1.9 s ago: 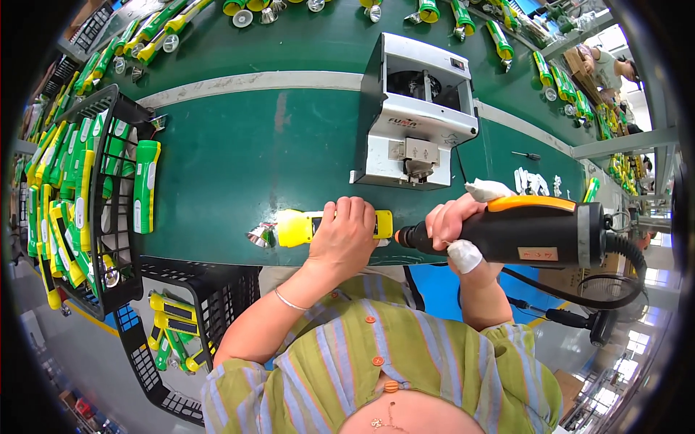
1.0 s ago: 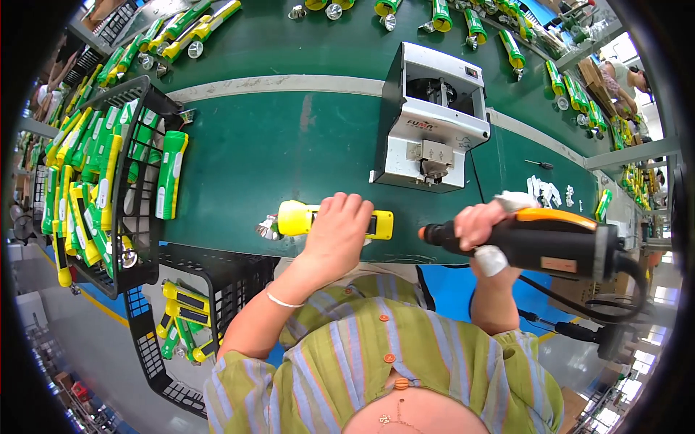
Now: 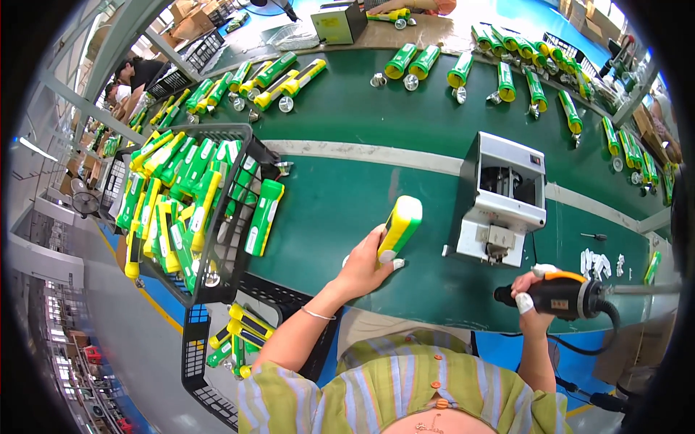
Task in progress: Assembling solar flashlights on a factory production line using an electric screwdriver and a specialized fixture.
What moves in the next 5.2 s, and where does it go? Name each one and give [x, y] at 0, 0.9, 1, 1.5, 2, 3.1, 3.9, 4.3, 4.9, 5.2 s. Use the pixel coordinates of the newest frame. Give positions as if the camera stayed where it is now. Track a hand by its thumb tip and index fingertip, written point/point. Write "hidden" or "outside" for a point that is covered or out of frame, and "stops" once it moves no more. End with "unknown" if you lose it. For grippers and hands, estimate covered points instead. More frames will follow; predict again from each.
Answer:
black and orange electric screwdriver: [554, 296] [561, 293] [560, 298] [559, 304] [602, 280] [546, 249] [541, 236] [541, 278] [551, 277] [550, 279]
green and yellow flashlight: [395, 233] [299, 88] stops
green and yellow flashlight: [425, 62] [424, 66] [419, 68] [367, 212] [384, 264] [465, 301] stops
green and yellow flashlight: [401, 61] [399, 60] [394, 62] [334, 195] [325, 217] stops
left hand: [394, 259]/[387, 222] [428, 76]/[405, 66] [418, 79]/[395, 70] [340, 242]/[331, 215] [389, 271]/[387, 238] [486, 321]/[493, 300] [481, 320]/[490, 303] [486, 320]/[493, 305] [480, 324]/[488, 305] [480, 323]/[490, 305]
right hand: [518, 296]/[543, 268] [546, 284]/[533, 280] [538, 294]/[543, 284] [522, 302]/[545, 278] [566, 276]/[564, 261] [485, 269]/[492, 262] [503, 255]/[500, 249] [478, 288]/[487, 274] [494, 285]/[501, 272] [496, 292]/[503, 278]

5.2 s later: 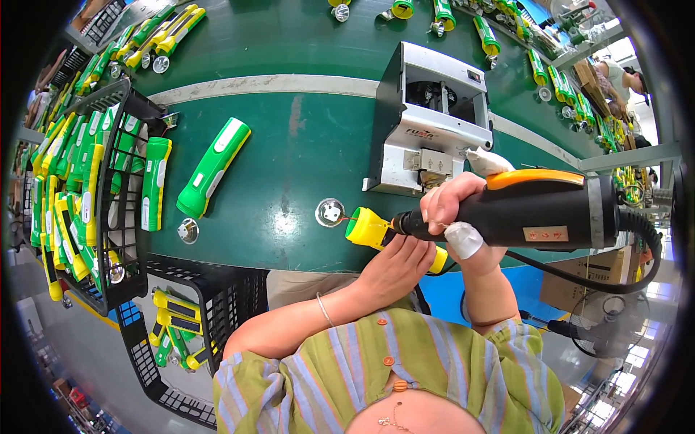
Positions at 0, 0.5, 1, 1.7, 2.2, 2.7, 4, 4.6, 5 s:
black and orange electric screwdriver: [519, 212] [503, 225] [496, 225] [566, 202] [538, 205] [485, 267] [540, 157] [553, 186] [532, 110]
green and yellow flashlight: [395, 240] [395, 239] [397, 240] [397, 238] [397, 235] [399, 233] [344, 223] stops
left hand: [419, 264]/[428, 242] [425, 265]/[433, 247] [420, 265]/[429, 250] [420, 256]/[430, 233] [428, 254]/[429, 237] [442, 258]/[445, 237] [378, 233]/[376, 206] [382, 236]/[380, 207] [383, 236]/[380, 206]
right hand: [448, 233]/[451, 213] [412, 231]/[428, 216] [409, 241]/[425, 219] [534, 202]/[525, 186] [481, 225]/[479, 210] [398, 276]/[409, 260] [476, 164]/[483, 158] [500, 187]/[498, 177] [491, 141]/[480, 137]

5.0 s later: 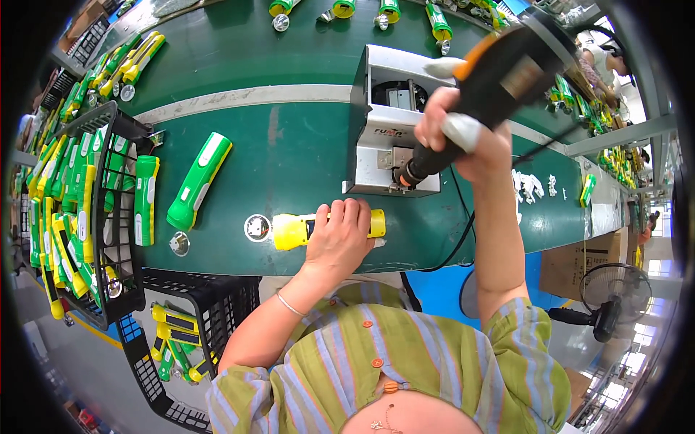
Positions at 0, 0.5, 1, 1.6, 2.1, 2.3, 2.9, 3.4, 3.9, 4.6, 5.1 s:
black and orange electric screwdriver: [491, 95] [485, 156] [465, 177] [462, 184] [521, 164] [506, 111] [506, 123] [490, 214] [492, 232] [511, 240] [472, 240]
right hand: [450, 131]/[441, 129] [420, 184]/[423, 174] [389, 206]/[396, 177] [386, 215]/[396, 199] [474, 177]/[472, 163] [462, 154]/[456, 144] [441, 140]/[445, 128] [429, 234]/[435, 215] [450, 252]/[446, 229] [459, 266]/[472, 237] [417, 253]/[427, 218]

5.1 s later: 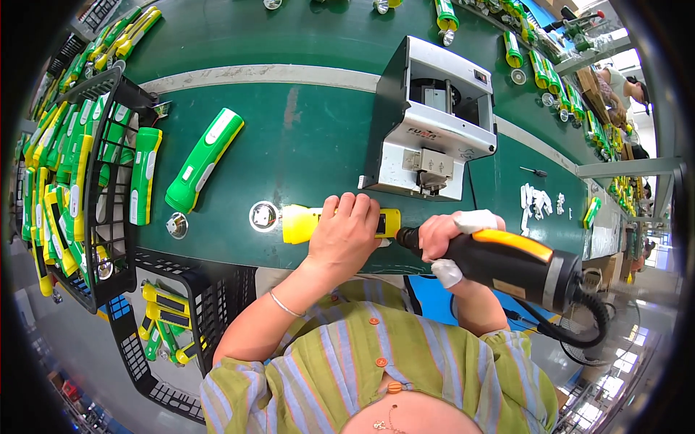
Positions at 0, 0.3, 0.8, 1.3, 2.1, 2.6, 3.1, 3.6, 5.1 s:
black and orange electric screwdriver: [500, 263] [495, 267] [537, 253] [500, 223] [498, 235] [505, 233] [568, 220] [552, 153] [504, 214]
green and yellow flashlight: [341, 224] [341, 226] [323, 231] [316, 216] [231, 33] [163, 17] stops
green and yellow flashlight: [204, 159] [204, 159] [204, 159] [204, 159] [204, 159] [204, 159] [265, 227] [400, 241] [399, 238]
left hand: [375, 239]/[372, 207] [376, 240]/[373, 208] [333, 249]/[350, 210] [322, 238]/[337, 192] [265, 33]/[255, 16] [226, 124]/[206, 87] [290, 231]/[290, 198] [416, 264]/[429, 240] [426, 259]/[430, 240]
right hand: [442, 269]/[457, 234] [432, 276]/[454, 236] [491, 253]/[492, 233] [453, 220]/[472, 196] [455, 232]/[480, 204] [471, 235]/[480, 203] [567, 213]/[525, 205] [485, 158]/[492, 149] [425, 237]/[437, 214]

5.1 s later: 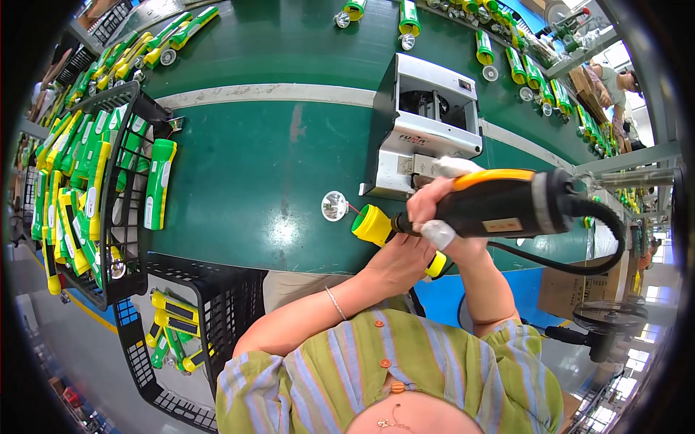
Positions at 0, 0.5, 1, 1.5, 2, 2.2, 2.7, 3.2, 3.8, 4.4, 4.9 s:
black and orange electric screwdriver: [491, 206] [543, 200] [523, 155] [480, 235] [461, 266] [460, 266] [541, 171] [532, 147] [505, 190] [491, 210] [540, 178]
green and yellow flashlight: [399, 240] [393, 240] [394, 240] [385, 243] [387, 240] [388, 242] [349, 234] stops
left hand: [427, 262]/[429, 242] [419, 261]/[422, 236] [422, 263]/[423, 238] [441, 255]/[434, 216] [436, 253]/[434, 221] [433, 248]/[435, 220] [375, 241]/[376, 220] [381, 246]/[377, 220] stops
right hand: [419, 231]/[430, 211] [493, 207]/[493, 190] [468, 174]/[467, 166] [402, 254]/[414, 239] [383, 278]/[394, 238] [386, 277]/[391, 242] [482, 168]/[485, 160] [502, 163]/[479, 158] [447, 220]/[448, 205] [441, 208]/[449, 199] [488, 177]/[493, 168]

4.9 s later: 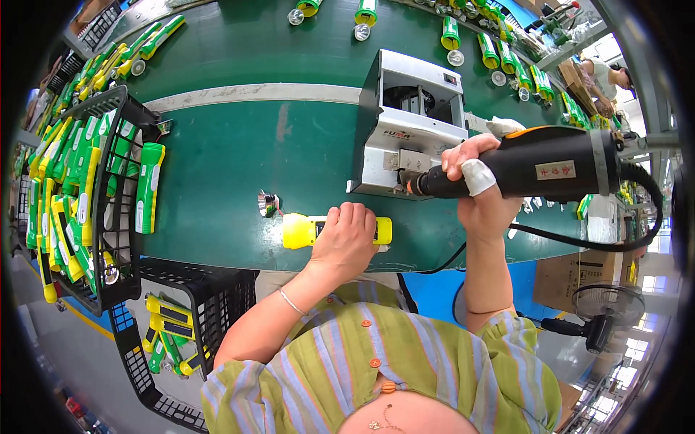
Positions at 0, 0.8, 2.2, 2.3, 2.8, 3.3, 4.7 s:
black and orange electric screwdriver: [523, 165] [482, 245] [480, 223] [479, 225] [480, 232] [480, 233] [484, 228]
green and yellow flashlight: [337, 230] [336, 231] [257, 219] [270, 232] [300, 274] [293, 266] [111, 160]
left hand: [370, 242]/[364, 217] [373, 244]/[363, 219] [243, 197]/[261, 169] [254, 203]/[284, 189] [315, 292]/[308, 253] [305, 280]/[299, 242] [119, 187]/[107, 152]
right hand: [470, 166]/[474, 157] [429, 255]/[440, 214] [432, 230]/[465, 185] [432, 231]/[462, 189] [429, 235]/[462, 190] [429, 236]/[458, 197] [447, 234]/[461, 211]

